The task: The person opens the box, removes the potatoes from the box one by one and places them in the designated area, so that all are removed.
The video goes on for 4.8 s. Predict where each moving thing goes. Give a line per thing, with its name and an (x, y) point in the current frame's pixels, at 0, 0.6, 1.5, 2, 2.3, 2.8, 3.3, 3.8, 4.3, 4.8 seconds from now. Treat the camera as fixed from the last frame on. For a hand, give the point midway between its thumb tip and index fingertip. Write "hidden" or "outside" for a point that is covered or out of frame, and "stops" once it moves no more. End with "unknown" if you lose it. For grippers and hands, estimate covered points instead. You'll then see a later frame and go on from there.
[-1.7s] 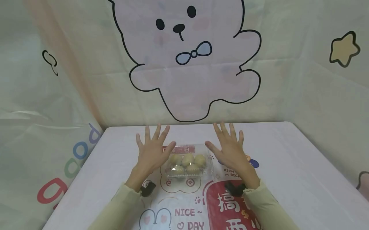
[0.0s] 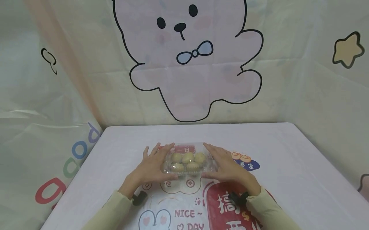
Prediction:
clear plastic clamshell box: (188, 160) (188, 155) (187, 154) stops
left hand: (178, 161) (178, 156) (178, 156) (177, 155) (177, 155) (177, 155) (176, 155) stops

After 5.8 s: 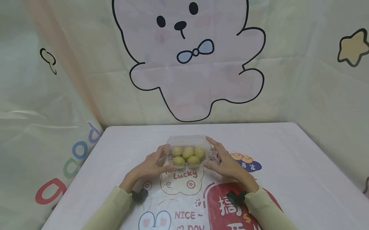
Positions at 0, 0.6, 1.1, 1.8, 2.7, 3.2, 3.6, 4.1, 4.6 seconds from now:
right hand: (208, 152) (208, 143) (209, 138) (205, 143) (201, 153) stops

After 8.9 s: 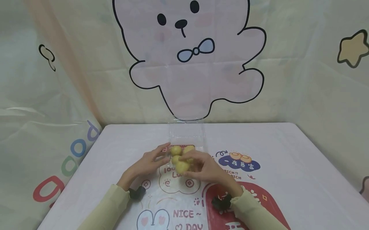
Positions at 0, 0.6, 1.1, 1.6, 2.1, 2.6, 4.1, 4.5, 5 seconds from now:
small yellow potato: (183, 167) (178, 176) (177, 183) stops
right hand: (184, 168) (178, 178) (177, 184) (177, 186) (176, 186) (177, 185) (187, 165) (191, 161) (194, 158)

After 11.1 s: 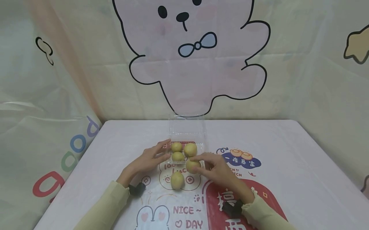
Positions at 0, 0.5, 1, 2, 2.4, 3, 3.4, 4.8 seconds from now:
small yellow potato: (193, 165) (193, 175) (192, 179) (192, 180) (192, 179) (191, 177) (191, 176) (191, 179)
right hand: (194, 166) (192, 174) (192, 178) stops

